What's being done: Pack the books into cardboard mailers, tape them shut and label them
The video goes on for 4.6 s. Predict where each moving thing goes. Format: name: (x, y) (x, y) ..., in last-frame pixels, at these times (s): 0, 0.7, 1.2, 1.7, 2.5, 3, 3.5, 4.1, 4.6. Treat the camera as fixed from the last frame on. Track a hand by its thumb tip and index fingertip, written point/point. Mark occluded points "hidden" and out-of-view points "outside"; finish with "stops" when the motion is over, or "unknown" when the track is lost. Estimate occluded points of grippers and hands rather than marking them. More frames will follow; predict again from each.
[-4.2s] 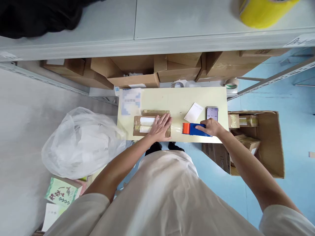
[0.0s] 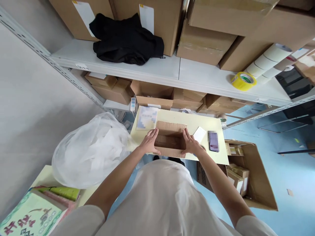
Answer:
plastic-wrapped pale book: (147, 118) (147, 118) (147, 118) (147, 118) (164, 110) (171, 129) stops
left hand: (160, 154)/(158, 129) (162, 145)/(159, 125) (143, 126)/(137, 124) (145, 126)/(142, 122) (141, 110)/(145, 106) (160, 121)/(165, 120) (160, 125)/(166, 125) (161, 130)/(163, 130) (159, 131)/(160, 124)
right hand: (183, 155)/(183, 130) (183, 147)/(188, 133) (182, 146)/(187, 136) (182, 146)/(187, 136) (178, 143)/(190, 132) (179, 142)/(193, 131) (179, 144)/(191, 130) stops

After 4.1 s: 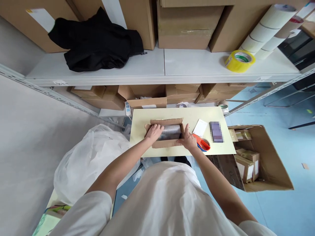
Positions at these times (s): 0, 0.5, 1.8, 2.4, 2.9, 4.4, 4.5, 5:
blue and orange tape dispenser: (201, 143) (201, 143) (201, 143) (201, 143) (199, 141) (177, 130) stops
left hand: (159, 131)/(161, 130) (156, 134)/(156, 126) (152, 136)/(148, 127) (165, 141)/(163, 128) (169, 140)/(165, 127) (163, 127)/(164, 127) (164, 125)/(166, 127) (165, 127)/(164, 130)
right hand: (178, 141)/(188, 124) (178, 140)/(189, 124) (181, 133)/(181, 117) (178, 136)/(176, 127) (197, 147)/(199, 142) (180, 123)/(187, 128) stops

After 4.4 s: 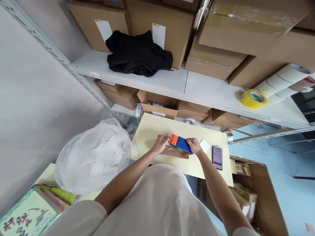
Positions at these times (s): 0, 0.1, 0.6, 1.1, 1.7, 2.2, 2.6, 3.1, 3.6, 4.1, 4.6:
small cardboard mailer box: (173, 149) (173, 149) (173, 149) (173, 149) (173, 149) (173, 149) (173, 149) (172, 146) (175, 147) (169, 143) (168, 142)
blue and orange tape dispenser: (182, 144) (182, 144) (182, 144) (180, 143) (178, 144) (186, 143) (187, 146) (185, 147) (188, 147) (191, 150) (198, 152)
left hand: (170, 138)/(170, 137) (171, 136)/(172, 139) (171, 138)/(170, 141) (169, 138)/(169, 140) (166, 140)/(165, 143) (153, 132)/(150, 135) (150, 140)/(148, 142) (156, 140)/(155, 136) (164, 154)/(169, 135) (158, 153)/(163, 135) (179, 157)/(181, 141)
right hand: (186, 138)/(192, 145) (186, 138)/(191, 145) (186, 139)/(190, 146) (186, 140)/(191, 147) (182, 140)/(189, 147) (190, 138)/(198, 146) (189, 141)/(193, 148) (189, 142)/(193, 149) (192, 143)/(196, 149) (193, 145)/(197, 151) (202, 147)/(204, 155)

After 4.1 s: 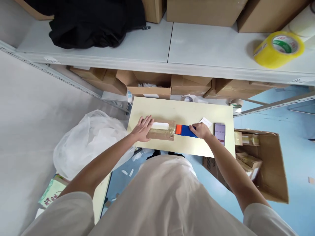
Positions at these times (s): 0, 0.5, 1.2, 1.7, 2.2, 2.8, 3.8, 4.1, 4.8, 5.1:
blue and orange tape dispenser: (188, 131) (196, 132) (188, 131) (197, 141) (195, 145) (195, 145) (195, 143) (197, 138) (201, 131) (201, 133)
left hand: (152, 139)/(155, 120) (174, 141)/(176, 124) (175, 144)/(178, 132) (159, 129)/(155, 117) unknown
right hand: (190, 126)/(194, 132) (199, 128)/(202, 136) (180, 132)/(180, 133) (195, 145)/(196, 146) (179, 145)/(186, 133) (174, 125)/(176, 123) (191, 149)/(195, 147) (193, 144)/(193, 145) (203, 135)/(198, 141) (201, 132)/(194, 140)

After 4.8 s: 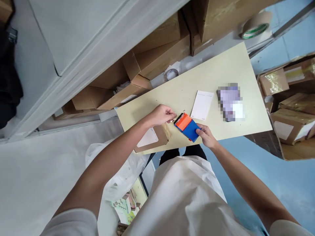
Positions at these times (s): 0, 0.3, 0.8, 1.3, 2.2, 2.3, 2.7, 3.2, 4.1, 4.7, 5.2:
small cardboard mailer box: (150, 136) (150, 136) (152, 137) (150, 138) (148, 133) (147, 133) (147, 134) (143, 134) (145, 134) (140, 133) (141, 132)
blue and orange tape dispenser: (188, 127) (190, 128) (182, 153) (178, 153) (169, 116) (169, 116) (184, 154) (177, 124) (171, 132) (170, 125) (172, 151)
left hand: (178, 116)/(174, 120) (175, 118)/(171, 119) (163, 126)/(161, 124) (157, 140)/(163, 131) (160, 124)/(158, 108) (160, 124)/(158, 108) (160, 123)/(158, 108) (153, 128)/(143, 113) (147, 127)/(136, 114) (153, 129)/(145, 109) (151, 126)/(140, 108)
right hand: (196, 129)/(196, 134) (195, 121)/(192, 133) (184, 145)/(182, 155) (181, 145)/(175, 149) (173, 124)/(171, 107) (175, 126)/(170, 108) (189, 161)/(183, 143) (180, 135)/(176, 117) (172, 143)/(173, 124) (174, 136)/(170, 118) (173, 160)/(173, 142)

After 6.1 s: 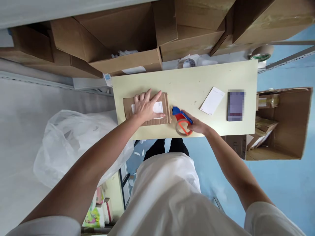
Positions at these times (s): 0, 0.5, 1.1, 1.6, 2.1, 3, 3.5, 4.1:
small cardboard mailer box: (147, 109) (146, 111) (148, 111) (150, 111) (153, 113) (154, 113) (162, 121) (163, 117)
blue and orange tape dispenser: (183, 121) (177, 133) (186, 144) (205, 112) hidden hidden hidden hidden
left hand: (163, 116)/(159, 92) (164, 117)/(159, 92) (156, 117)/(150, 97) (142, 121)/(133, 107) (142, 122)/(136, 109) (138, 126)/(138, 117) (144, 122)/(145, 118) (142, 120)/(138, 111)
right hand: (189, 131)/(181, 114) (183, 136)/(173, 123) (189, 153)/(183, 131) (215, 151)/(235, 110) unknown

